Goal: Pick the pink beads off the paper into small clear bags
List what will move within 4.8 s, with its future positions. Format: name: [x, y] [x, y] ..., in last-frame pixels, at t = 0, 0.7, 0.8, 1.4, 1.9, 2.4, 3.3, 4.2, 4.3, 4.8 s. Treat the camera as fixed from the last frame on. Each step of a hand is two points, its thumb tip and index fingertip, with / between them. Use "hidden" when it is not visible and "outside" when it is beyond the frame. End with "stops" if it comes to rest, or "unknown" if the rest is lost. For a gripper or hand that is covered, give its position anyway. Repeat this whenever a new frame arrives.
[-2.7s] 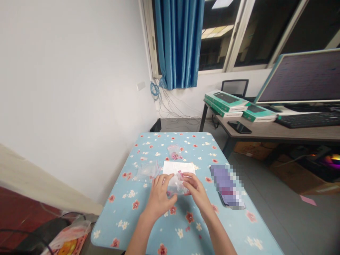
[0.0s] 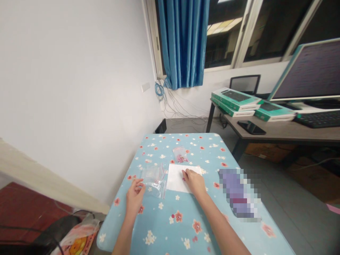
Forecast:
small clear zip bag: hidden [180, 154] [180, 154] [180, 154] [179, 154] [179, 178] [184, 182] [186, 185] [183, 181] [179, 183]
left hand: [145, 185]/[143, 181] [174, 168]/[176, 162] [177, 166]/[179, 160] [183, 159]/[182, 158] [176, 154]/[178, 156] [169, 172]/[169, 174] [186, 182]/[185, 190] [183, 187]/[185, 196] [186, 189]/[187, 196] [172, 177]/[171, 180]
right hand: [184, 172]/[186, 176] [185, 173]/[186, 175] [185, 173]/[186, 175] [186, 170]/[187, 175] [188, 169]/[188, 171] [190, 176]/[190, 187] [184, 187]/[188, 193] [187, 182]/[186, 172] [184, 184]/[181, 174] [186, 178]/[181, 173]

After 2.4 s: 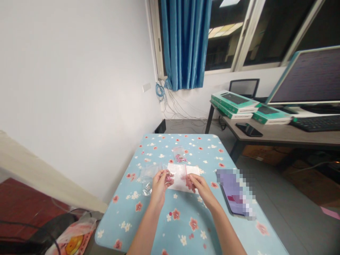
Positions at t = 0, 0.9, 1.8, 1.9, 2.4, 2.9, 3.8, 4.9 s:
small clear zip bag: [177, 177] [183, 180] [184, 183] [182, 180] [178, 181] [176, 179] [183, 179] [152, 178]
left hand: [168, 170]/[168, 173] [184, 181]/[183, 188] [181, 186]/[182, 194] [184, 187]/[184, 194] [170, 176]/[169, 179] [169, 175]/[169, 179] [176, 176]/[176, 176] [143, 179]/[142, 180]
right hand: [188, 175]/[188, 185] [182, 185]/[186, 191] [185, 181]/[184, 171] [182, 182]/[179, 173] [184, 177]/[179, 172] [184, 180]/[179, 174] [185, 177]/[186, 180] [186, 169]/[186, 173]

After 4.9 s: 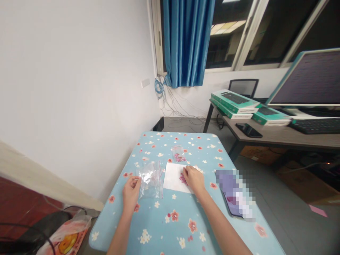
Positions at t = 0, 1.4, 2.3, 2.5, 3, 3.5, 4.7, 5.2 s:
small clear zip bag: [179, 154] [179, 153] [180, 176] [181, 177] [182, 179] [185, 182] [181, 181] [177, 178]
left hand: [140, 179]/[140, 179] [181, 159]/[182, 159] [170, 170]/[167, 169] [179, 175]/[176, 176] [182, 179]/[183, 186] [183, 185]/[183, 190] [174, 179]/[170, 173] [169, 173]/[170, 167]
right hand: [185, 169]/[185, 173] [211, 168]/[208, 170] [188, 176]/[189, 181] [186, 179]/[189, 184] [184, 182]/[190, 188] [188, 176]/[189, 178] [189, 174]/[188, 170] [184, 174]/[177, 176]

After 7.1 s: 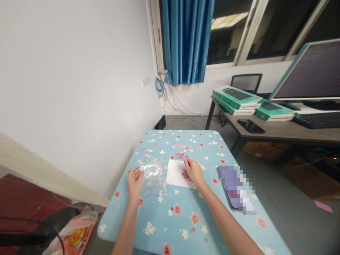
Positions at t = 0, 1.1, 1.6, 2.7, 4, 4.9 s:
small clear zip bag: [181, 151] [181, 151] [180, 151] [175, 158] [179, 151] [176, 152]
left hand: [143, 171]/[140, 167] [146, 167]/[145, 163] [182, 157]/[182, 152] [171, 152]/[170, 152] [174, 144]/[175, 149] [170, 144]/[170, 143]
right hand: [184, 159]/[185, 167] [185, 161]/[186, 166] [219, 164]/[214, 164] [197, 170]/[197, 170] [215, 191]/[215, 194] [210, 167]/[208, 168]

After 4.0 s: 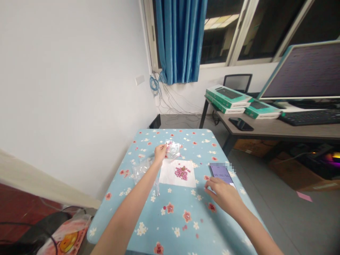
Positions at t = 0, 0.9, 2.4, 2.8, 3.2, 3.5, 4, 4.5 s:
small clear zip bag: [172, 149] [169, 151] [175, 172] [174, 173] [174, 174] [173, 175] [172, 178] [165, 182]
left hand: [167, 143]/[168, 148] [164, 143]/[164, 142] [177, 171]/[178, 173] [171, 171]/[173, 175] [170, 171]/[174, 173] [170, 170]/[172, 174] [168, 179]/[168, 186] [169, 187]/[166, 171]
right hand: [207, 187]/[207, 190] [203, 164]/[201, 165] [174, 174]/[178, 179] [174, 175]/[180, 181] [176, 172]/[178, 179] [174, 171]/[175, 176] [176, 172]/[175, 176] [171, 177]/[170, 181]

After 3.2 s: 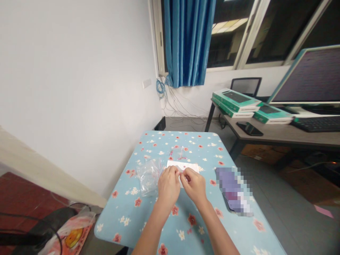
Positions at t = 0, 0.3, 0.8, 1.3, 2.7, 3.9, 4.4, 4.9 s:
small clear zip bag: [180, 176] [178, 177] [176, 181] [169, 184] [175, 179] [167, 169] [150, 174] [152, 172]
left hand: [176, 173]/[180, 175] [175, 172]/[178, 176] [173, 181]/[173, 187] [174, 189]/[171, 172] [168, 185]/[170, 169] [155, 166]/[156, 165] [137, 175]/[139, 170] [158, 181]/[151, 168]
right hand: [181, 174]/[184, 181] [180, 173]/[181, 178] [181, 174]/[181, 178] [176, 178]/[175, 182] [182, 172]/[177, 173] [184, 172]/[185, 181] [183, 167]/[184, 176] [184, 168]/[186, 172]

